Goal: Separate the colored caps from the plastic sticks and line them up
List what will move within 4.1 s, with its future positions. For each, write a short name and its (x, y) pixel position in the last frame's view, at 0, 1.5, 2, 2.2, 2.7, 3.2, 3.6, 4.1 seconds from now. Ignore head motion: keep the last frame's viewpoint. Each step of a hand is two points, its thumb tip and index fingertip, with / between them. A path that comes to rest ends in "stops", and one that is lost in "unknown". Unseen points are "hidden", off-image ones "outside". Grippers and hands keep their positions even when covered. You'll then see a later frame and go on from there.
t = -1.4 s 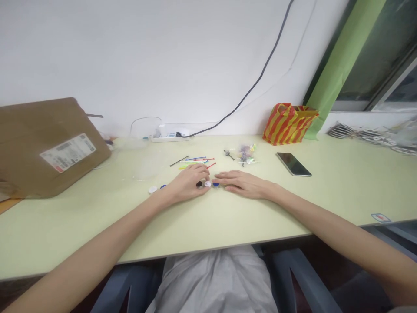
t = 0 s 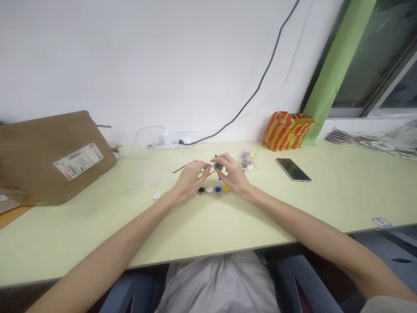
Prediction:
black cap: (218, 166) (211, 167) (213, 171) (212, 172) (217, 178) (215, 183) stops
black plastic stick: (218, 168) (213, 165) (216, 170) (215, 173) (223, 185) (228, 182) (226, 162) hidden
left hand: (209, 168)/(212, 171) (212, 171)/(211, 167) (213, 174)/(215, 168) (214, 176)/(214, 171) (219, 183)/(217, 184) (215, 185)/(212, 188) (216, 186)/(211, 188) (216, 188)/(211, 189)
right hand: (219, 169)/(210, 163) (217, 172)/(215, 157) (217, 171)/(214, 168) (215, 174)/(215, 173) (217, 181)/(221, 179) (225, 184)/(228, 183) (225, 166)/(223, 160) (216, 173)/(214, 159)

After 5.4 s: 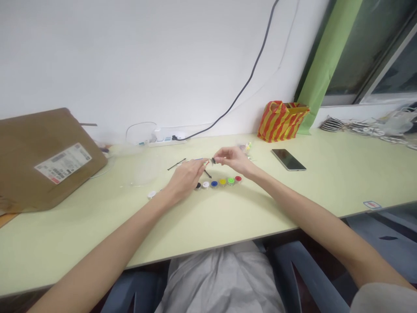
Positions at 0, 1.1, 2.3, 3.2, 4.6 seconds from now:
black cap: (213, 161) (247, 172) (245, 176) stops
clear plastic bag: (241, 155) (241, 155) (237, 150) (220, 147) (234, 150)
left hand: (205, 168)/(209, 163) (204, 175)/(210, 173) (198, 173)/(201, 177) (207, 163)/(202, 150) (196, 157)/(193, 154)
right hand: (214, 161)/(214, 162) (246, 177)/(249, 173) (241, 157)/(235, 152) (224, 151)/(216, 142) (246, 140)/(245, 145)

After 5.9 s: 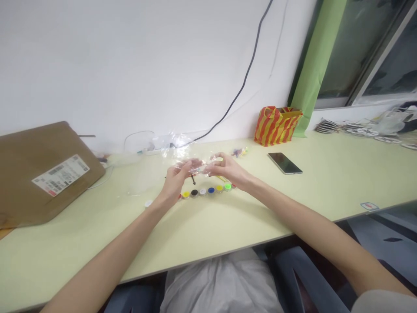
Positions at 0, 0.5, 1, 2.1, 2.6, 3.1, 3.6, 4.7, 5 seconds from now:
clear plastic bag: (195, 162) (201, 156) (144, 174) (150, 174) (148, 175) stops
white cap: hidden hidden hidden hidden (225, 147) (200, 168) (195, 179) (201, 189) hidden
white plastic stick: hidden hidden hidden hidden (224, 147) (199, 165) (193, 179) (200, 180) (197, 171)
left hand: (194, 162)/(200, 161) (192, 160)/(198, 162) (140, 169)/(130, 155) (161, 178)/(162, 171) (158, 170)/(160, 160) (201, 173)/(202, 172) (197, 184)/(194, 183) (197, 190)/(200, 193) (184, 176)/(182, 182)
right hand: (206, 168)/(212, 161) (216, 159)/(215, 166) (224, 160)/(218, 159) (231, 172)/(228, 172) (230, 153)/(228, 154) (201, 173)/(206, 177) (198, 184)/(196, 177) (200, 186)/(204, 188) (203, 174)/(205, 178)

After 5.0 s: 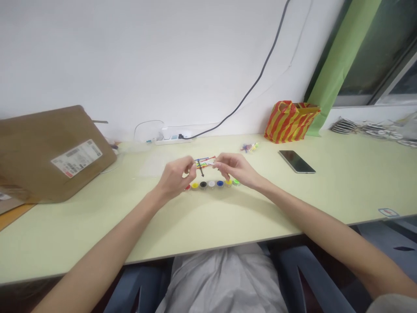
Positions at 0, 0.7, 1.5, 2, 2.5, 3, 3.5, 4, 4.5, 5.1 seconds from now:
white cap: hidden hidden (218, 198) (158, 210) (160, 203) (161, 204) (160, 203) (156, 201) hidden hidden
white plastic stick: (208, 163) (196, 167) (196, 167) (196, 167) (196, 167) (196, 167) (196, 167) (196, 167) (196, 167) hidden
yellow cap: (227, 168) (227, 168) (227, 168) (227, 168) (227, 168) (234, 166) (233, 167) (238, 159) (250, 139) (214, 171)
yellow plastic stick: hidden hidden hidden hidden hidden hidden (232, 166) (235, 159) (244, 139) (208, 167)
left hand: (194, 166)/(192, 173) (192, 164)/(197, 159) (216, 201)/(220, 201) (161, 213)/(161, 212) (162, 206)/(162, 206) (164, 207)/(159, 210) (163, 207)/(155, 212) (160, 204)/(158, 203) (174, 182)/(176, 183) (215, 174)/(216, 166)
right hand: (215, 165)/(216, 170) (216, 162)/(206, 153) (242, 152)/(232, 151) (241, 154)/(232, 156) (233, 162)/(228, 159) (232, 168)/(230, 169) (234, 170)/(230, 168) (239, 160)/(233, 161) (255, 142)/(249, 140) (217, 173)/(214, 172)

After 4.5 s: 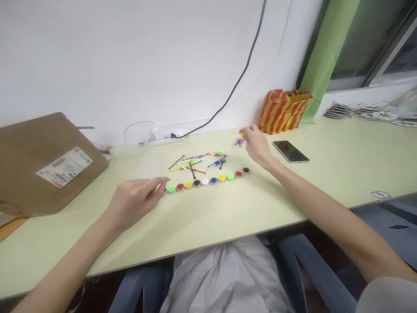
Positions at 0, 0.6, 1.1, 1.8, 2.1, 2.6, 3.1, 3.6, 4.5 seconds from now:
yellow cap: (242, 132) (204, 169) (206, 173) (209, 180) (210, 183) (202, 179) (222, 203) (221, 203) (214, 192)
yellow plastic stick: (236, 133) (198, 166) (204, 168) (213, 172) (216, 180) (232, 147) (189, 166) hidden hidden
left hand: (164, 185)/(167, 184) (206, 172)/(208, 164) (208, 176)/(201, 180) (211, 181)/(207, 184) (213, 186)/(206, 189) (207, 181)/(198, 185) (224, 206)/(214, 206) (225, 205)/(214, 206) (215, 194)/(216, 194)
right hand: (247, 136)/(240, 134) (206, 172)/(204, 170) (205, 175)/(206, 175) (212, 177)/(213, 178) (214, 185)/(217, 186) (227, 146)/(227, 145) (193, 162)/(191, 161) (196, 167)/(192, 168) (203, 163)/(203, 163)

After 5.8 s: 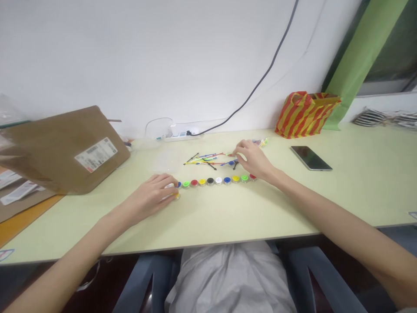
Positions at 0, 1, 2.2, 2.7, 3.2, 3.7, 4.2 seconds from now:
blue cap: (232, 163) (235, 154) (228, 180) (239, 201) (205, 190) (188, 194) (183, 194)
blue plastic stick: (225, 164) (230, 150) (224, 153) (213, 161) stops
left hand: (175, 194)/(178, 197) (211, 161)/(213, 161) (232, 187)/(229, 183) (241, 206)/(237, 204) (205, 194)/(210, 193) (189, 198)/(192, 198) (183, 198)/(188, 194)
right hand: (238, 155)/(233, 158) (233, 153)/(232, 156) (227, 156)/(229, 158) (225, 154)/(216, 146) (239, 158)/(227, 156) (239, 160)/(230, 161) (239, 160)/(230, 162)

